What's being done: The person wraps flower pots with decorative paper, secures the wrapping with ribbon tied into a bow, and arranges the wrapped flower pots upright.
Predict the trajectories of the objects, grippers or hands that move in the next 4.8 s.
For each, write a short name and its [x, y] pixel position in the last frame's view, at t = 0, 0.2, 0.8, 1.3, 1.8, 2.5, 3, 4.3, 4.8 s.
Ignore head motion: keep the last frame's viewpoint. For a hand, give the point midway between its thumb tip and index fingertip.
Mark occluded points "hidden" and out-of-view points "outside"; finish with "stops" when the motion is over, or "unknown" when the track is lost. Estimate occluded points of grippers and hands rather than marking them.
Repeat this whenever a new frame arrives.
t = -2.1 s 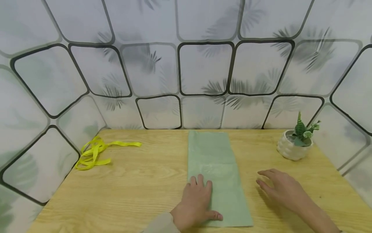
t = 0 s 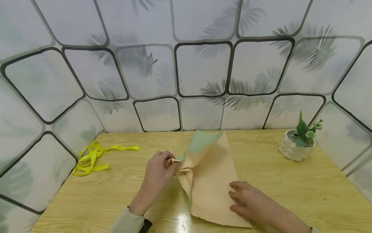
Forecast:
green and peach wrapping paper: [202, 175] [201, 174] [201, 173] [204, 171] [206, 174] stops
left hand: [178, 163] [175, 164] [171, 167] [168, 173] [160, 180] [160, 178] [163, 183] [177, 194] [177, 198]
right hand: [228, 203] [231, 202] [242, 203] [248, 201] [251, 201] [255, 201] [256, 201] [254, 189] [299, 151]

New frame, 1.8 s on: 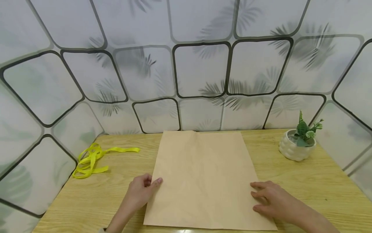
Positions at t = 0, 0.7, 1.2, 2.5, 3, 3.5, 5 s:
left hand: [160, 182] [159, 180] [162, 185] [177, 196] stops
right hand: [251, 202] [255, 202] [256, 202] [254, 190] [299, 152] [308, 143] [301, 141]

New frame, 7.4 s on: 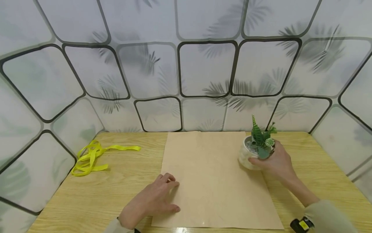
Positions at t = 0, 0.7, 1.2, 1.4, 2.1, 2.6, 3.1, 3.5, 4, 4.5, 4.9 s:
white flower pot with green plant: [256, 149] [241, 152] [225, 151] [223, 151] [219, 152] [219, 153] [219, 153] [219, 153] [219, 153] [223, 151] [224, 150]
left hand: [180, 197] [179, 197] [179, 196] [180, 196] [180, 197] [183, 183] [202, 160] [208, 157] [210, 156] [214, 152] [212, 150]
right hand: [258, 149] [242, 150] [228, 148] [225, 149] [222, 150] [227, 152] [231, 153] stops

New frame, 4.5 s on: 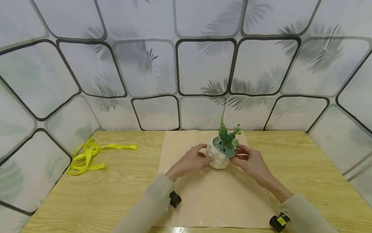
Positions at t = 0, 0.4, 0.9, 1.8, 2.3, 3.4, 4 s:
left hand: [212, 152] [210, 149] [211, 153] [213, 147] [214, 142] [220, 145] [222, 147]

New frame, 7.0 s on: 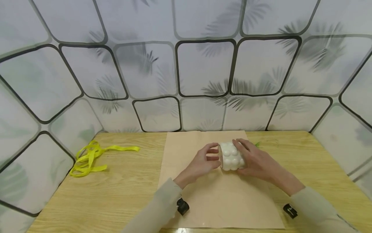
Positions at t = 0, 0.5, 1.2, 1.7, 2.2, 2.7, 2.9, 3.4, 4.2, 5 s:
green and peach wrapping paper: [209, 177] [209, 177] [208, 176] [205, 175] [199, 176] [196, 176] [198, 176] [206, 179] [211, 177] [227, 169]
white flower pot with green plant: [232, 156] [232, 157] [232, 157] [227, 157] [222, 157] [220, 157] [219, 158] [220, 158] [221, 158] hidden
left hand: [219, 153] [163, 158] [164, 161] [159, 162] [152, 161] [153, 150] [162, 138] [191, 132] [207, 137] [218, 141]
right hand: [235, 156] [232, 157] [234, 159] [230, 158] [225, 160] [222, 158] [222, 157] [223, 156] [224, 154] [238, 138]

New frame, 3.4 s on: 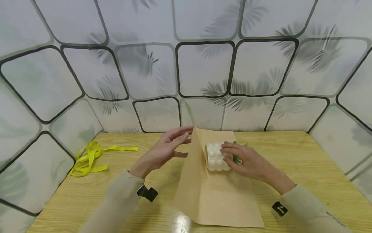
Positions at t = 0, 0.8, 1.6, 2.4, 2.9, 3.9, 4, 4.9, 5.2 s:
green and peach wrapping paper: [206, 177] [211, 176] [226, 168] [228, 166] [228, 167] [228, 169] stops
left hand: [190, 131] [206, 137] [217, 141] [207, 148] [212, 149] [215, 156] [215, 156] [221, 200] [212, 217]
right hand: [222, 156] [223, 153] [237, 137] [243, 148] [244, 154] [246, 157] [246, 150] [220, 157] [220, 155]

